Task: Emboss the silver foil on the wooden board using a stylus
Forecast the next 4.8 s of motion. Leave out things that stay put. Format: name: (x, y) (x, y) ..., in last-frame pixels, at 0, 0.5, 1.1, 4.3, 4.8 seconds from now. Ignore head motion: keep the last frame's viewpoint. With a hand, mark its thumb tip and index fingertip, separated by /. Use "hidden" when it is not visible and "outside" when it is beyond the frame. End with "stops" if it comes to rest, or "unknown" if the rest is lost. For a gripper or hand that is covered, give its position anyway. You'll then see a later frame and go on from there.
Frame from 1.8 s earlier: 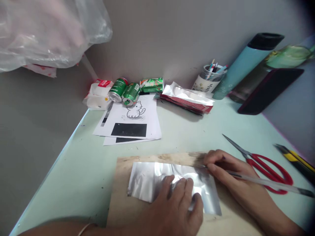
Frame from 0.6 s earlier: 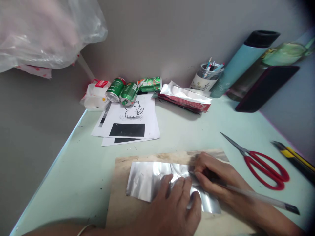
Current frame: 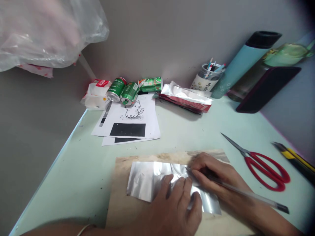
clear pen stylus with black end: (236, 190) (245, 192) (245, 169) (255, 165) outside
left hand: (196, 207)/(198, 195) (199, 214)/(197, 195) (199, 215)/(196, 194) unknown
right hand: (193, 170)/(197, 178) (196, 172)/(205, 182) (206, 160)/(211, 167) (219, 149)/(209, 146) (267, 183)/(266, 197)

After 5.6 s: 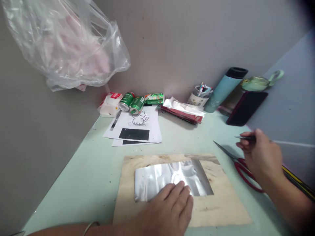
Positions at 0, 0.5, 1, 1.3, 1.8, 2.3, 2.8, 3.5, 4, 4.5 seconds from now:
clear pen stylus with black end: (273, 142) (274, 115) (268, 148) (237, 203) (245, 183) (235, 186) (232, 203) (223, 199) (220, 204) (225, 202)
silver foil sheet: (172, 180) (172, 178) (173, 178) (170, 180) (169, 177) (173, 183) (181, 195) (184, 192) stops
left hand: (190, 219)/(191, 198) outside/(191, 197) outside/(191, 197) (193, 231)/(192, 197) (182, 231)/(178, 187) outside/(177, 190) (178, 212)/(179, 189) (180, 223)/(182, 186) (180, 226)/(182, 187) (181, 226)/(182, 187)
right hand: (248, 127)/(243, 126) (251, 112)/(256, 111) (228, 132)/(216, 135) (197, 181)/(196, 184) (205, 163)/(205, 168) (200, 167)/(200, 177) (193, 177)/(192, 179) (188, 179)/(187, 187) (187, 181)/(188, 191) (188, 179)/(190, 190)

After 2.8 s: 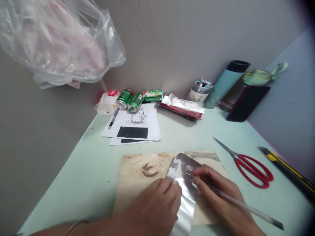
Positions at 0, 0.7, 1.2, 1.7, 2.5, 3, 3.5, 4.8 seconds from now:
clear pen stylus with black end: (234, 201) (224, 196) (221, 202) (226, 200) (227, 199) (227, 202) (226, 198) (230, 203)
left hand: (179, 210)/(179, 187) (180, 221)/(183, 185) (180, 223)/(182, 185) stops
right hand: (193, 176)/(192, 177) (188, 177)/(187, 185) (187, 179)/(188, 189) (188, 177)/(190, 187) (190, 177)/(192, 187) (188, 177)/(190, 186) (189, 176)/(190, 185) (190, 179)/(195, 189)

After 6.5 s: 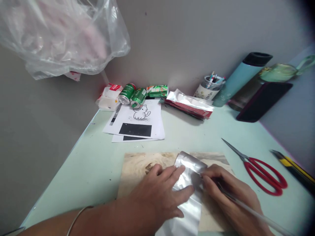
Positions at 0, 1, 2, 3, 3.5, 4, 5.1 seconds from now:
clear pen stylus with black end: (244, 206) (241, 208) (238, 203) (242, 206) (241, 200) (240, 205) (243, 204)
right hand: (204, 177)/(203, 184) (197, 177)/(202, 188) (197, 175)/(199, 185) (199, 177)/(204, 188) (198, 173)/(200, 182) (198, 175)/(200, 184) (199, 176)/(205, 187)

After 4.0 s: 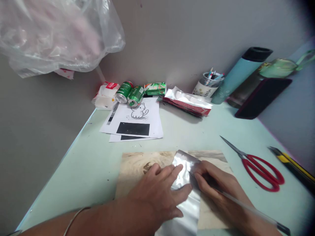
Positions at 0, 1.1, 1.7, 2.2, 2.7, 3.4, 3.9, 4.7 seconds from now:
clear pen stylus with black end: (239, 203) (241, 202) (236, 194) (240, 202) (234, 195) (240, 202) (249, 188) (258, 197)
left hand: (183, 212)/(188, 185) (184, 212)/(189, 185) (185, 211)/(189, 186) (184, 211)/(188, 185) (183, 211)/(187, 186) (184, 212)/(190, 185) (184, 212)/(188, 186) (175, 205)/(188, 190)
right hand: (197, 174)/(199, 182) (197, 174)/(204, 186) (195, 170)/(197, 179) (197, 173)/(202, 184) (195, 170)/(197, 177) (198, 173)/(203, 184) (204, 167)/(207, 177) (210, 165)/(209, 166)

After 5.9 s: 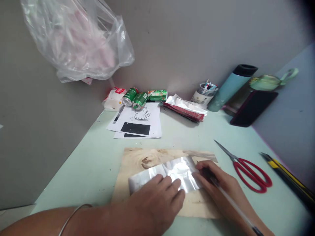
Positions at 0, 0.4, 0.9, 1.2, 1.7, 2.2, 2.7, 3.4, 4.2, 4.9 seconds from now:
clear pen stylus with black end: (229, 199) (243, 190) (222, 197) (218, 197) (219, 198) (221, 199) (218, 200) (240, 190) (211, 188) (212, 190)
silver foil sheet: (166, 178) (170, 185) (169, 184) (170, 184) (170, 184) (170, 185) (170, 185) (170, 181) (164, 179) (163, 178)
left hand: (177, 205)/(182, 191) (178, 198)/(183, 191) (177, 194)/(183, 187) (178, 193)/(184, 187) (179, 195)/(184, 187) (178, 195)/(183, 187) (178, 194)/(184, 185) (175, 202)/(181, 190) (176, 208)/(178, 194) (178, 196)/(182, 184)
right hand: (196, 172)/(198, 173) (215, 164)/(206, 159) (193, 178)/(194, 186) (190, 180)/(192, 188) (191, 180)/(194, 190) (192, 180)/(195, 189) (189, 181)/(192, 190) (209, 169)/(209, 169) (193, 172)/(194, 166) (196, 169)/(195, 167)

